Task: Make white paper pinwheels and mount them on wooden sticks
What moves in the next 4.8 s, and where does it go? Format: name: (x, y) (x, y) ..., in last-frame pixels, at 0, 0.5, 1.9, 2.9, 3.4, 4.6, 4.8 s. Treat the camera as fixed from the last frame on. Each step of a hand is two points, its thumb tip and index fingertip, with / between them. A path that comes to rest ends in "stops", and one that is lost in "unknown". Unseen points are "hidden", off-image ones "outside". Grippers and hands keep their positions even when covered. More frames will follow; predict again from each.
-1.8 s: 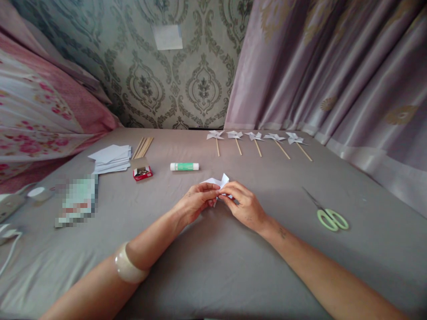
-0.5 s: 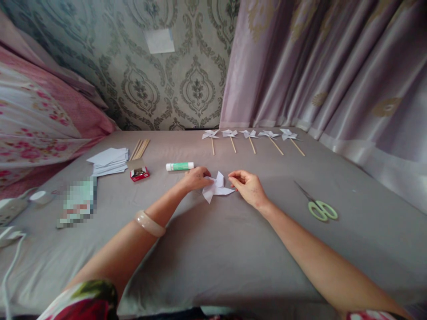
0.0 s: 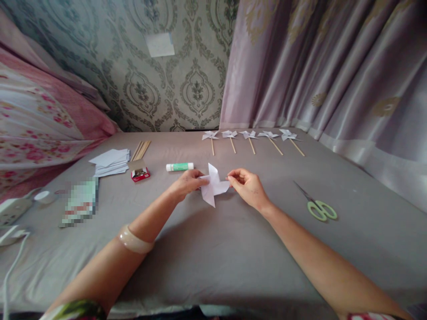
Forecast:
small metal thumbtack: (227, 178) (220, 182) (214, 188) (214, 189) (214, 189) hidden hidden
left hand: (211, 182)/(207, 183) (210, 184)/(208, 182) (212, 188)/(213, 185) (212, 188)/(215, 186) (213, 189)/(216, 185) (217, 192)/(217, 190) (217, 192)/(217, 190)
right hand: (228, 178)/(229, 178) (222, 184)/(222, 185) (218, 189)/(216, 189) (218, 189)/(217, 190) (218, 189)/(217, 190) (217, 189)/(217, 192) (217, 189)/(219, 187)

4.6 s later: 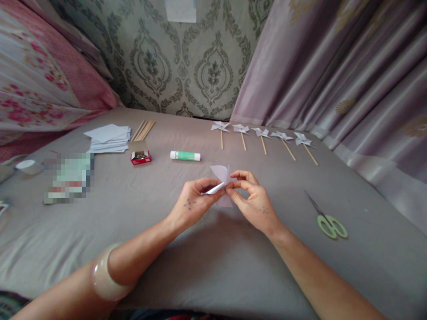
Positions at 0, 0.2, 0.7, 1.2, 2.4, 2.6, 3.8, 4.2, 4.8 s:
white paper pinwheel: (222, 182) (222, 182) (225, 188) (226, 188) (221, 194) (221, 194) (219, 186) (222, 181) (222, 182)
left hand: (230, 192)/(227, 189) (229, 192)/(227, 189) (230, 197)/(230, 194) (227, 197)/(228, 194) (225, 199)/(221, 200) (225, 198)/(220, 200) (220, 190)/(219, 188) (223, 188)/(221, 182) (220, 180)/(220, 179)
right hand: (228, 188)/(226, 191) (228, 188)/(230, 185) (230, 195)/(228, 179) (228, 195)/(230, 192) (222, 198)/(223, 200) (222, 198)/(224, 201) (228, 186)/(226, 180) (224, 185)/(223, 182) (231, 180)/(227, 186)

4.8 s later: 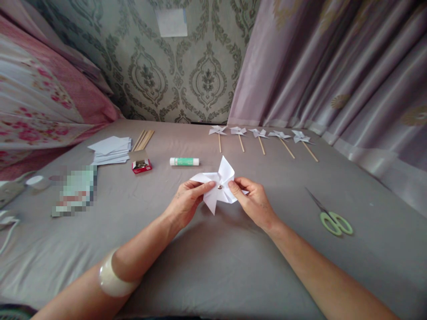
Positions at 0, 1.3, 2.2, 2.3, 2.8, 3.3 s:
white paper pinwheel: (220, 185) (221, 191) (224, 185) (222, 189) (227, 193) (224, 194)
left hand: (217, 184)/(217, 182) (208, 184)/(213, 180) (209, 191)/(215, 186) (211, 194)/(217, 187) (210, 197)/(219, 193) (212, 198)/(221, 188)
right hand: (228, 183)/(225, 189) (226, 189)/(222, 191) (224, 193)/(225, 186) (227, 192)/(227, 188) (238, 190)/(229, 190) (228, 194)/(226, 193)

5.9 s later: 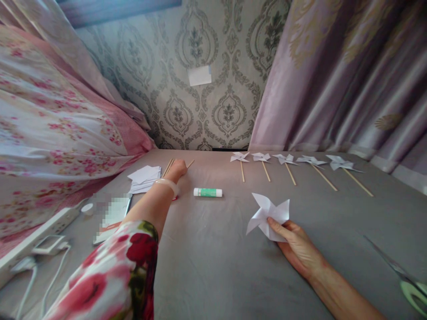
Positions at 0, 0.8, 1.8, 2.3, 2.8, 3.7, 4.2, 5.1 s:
white paper pinwheel: (268, 217) (271, 215) (310, 170) (301, 177) (300, 176) (298, 174) (271, 162) (261, 170)
thin wooden stick: hidden (235, 194) (273, 168) (283, 172) (286, 173) (286, 172) (271, 186) (249, 205)
right hand: (268, 218)/(265, 215) (275, 221)/(270, 215) (301, 159)/(295, 169) (291, 165)/(290, 178) (295, 165)/(291, 179) (296, 166)/(291, 177) (271, 165)/(266, 167) (261, 172)/(257, 171)

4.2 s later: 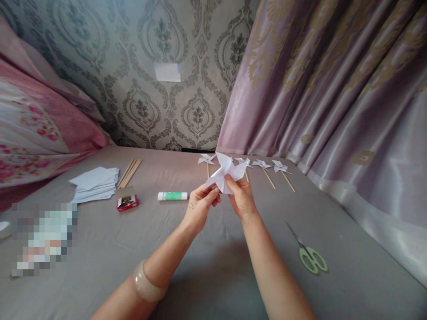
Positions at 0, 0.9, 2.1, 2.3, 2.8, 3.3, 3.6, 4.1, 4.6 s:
white paper pinwheel: (227, 173) (219, 180) (215, 181) (215, 182) (216, 180) (216, 183) (215, 184) (215, 185) (225, 178)
thin wooden stick: (224, 195) (207, 211) (207, 212) (207, 211) (208, 212) (207, 213) (206, 213) (207, 214) (212, 205)
left hand: (221, 190)/(222, 191) (217, 189)/(214, 176) (218, 189)/(216, 188) (217, 189)/(216, 189) (219, 190)/(220, 186) (217, 191)/(217, 188) (218, 193)/(217, 187) (218, 193)/(216, 192) (216, 214)/(214, 212)
right hand: (226, 176)/(223, 176) (218, 182)/(216, 180) (216, 185)/(215, 182) (216, 186)/(215, 182) (217, 184)/(217, 186) (219, 188)/(217, 190) (218, 191)/(216, 189) (218, 192)/(216, 190) (226, 182)/(225, 179)

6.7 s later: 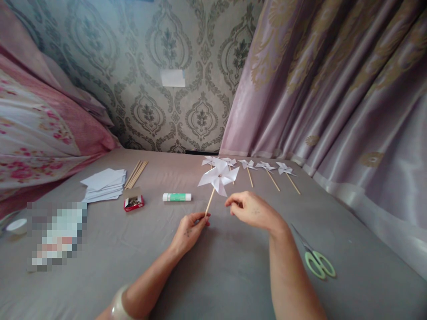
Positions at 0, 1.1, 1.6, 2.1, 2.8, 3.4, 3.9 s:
white paper pinwheel: (219, 176) (225, 178) (224, 178) (224, 180) (224, 178) (225, 179) (211, 171)
right hand: (236, 204)/(227, 204) (246, 198)/(241, 194) (246, 197)/(237, 190) (248, 191)/(240, 181) (246, 207)/(238, 204) (246, 191)/(240, 181) (222, 210)/(222, 218)

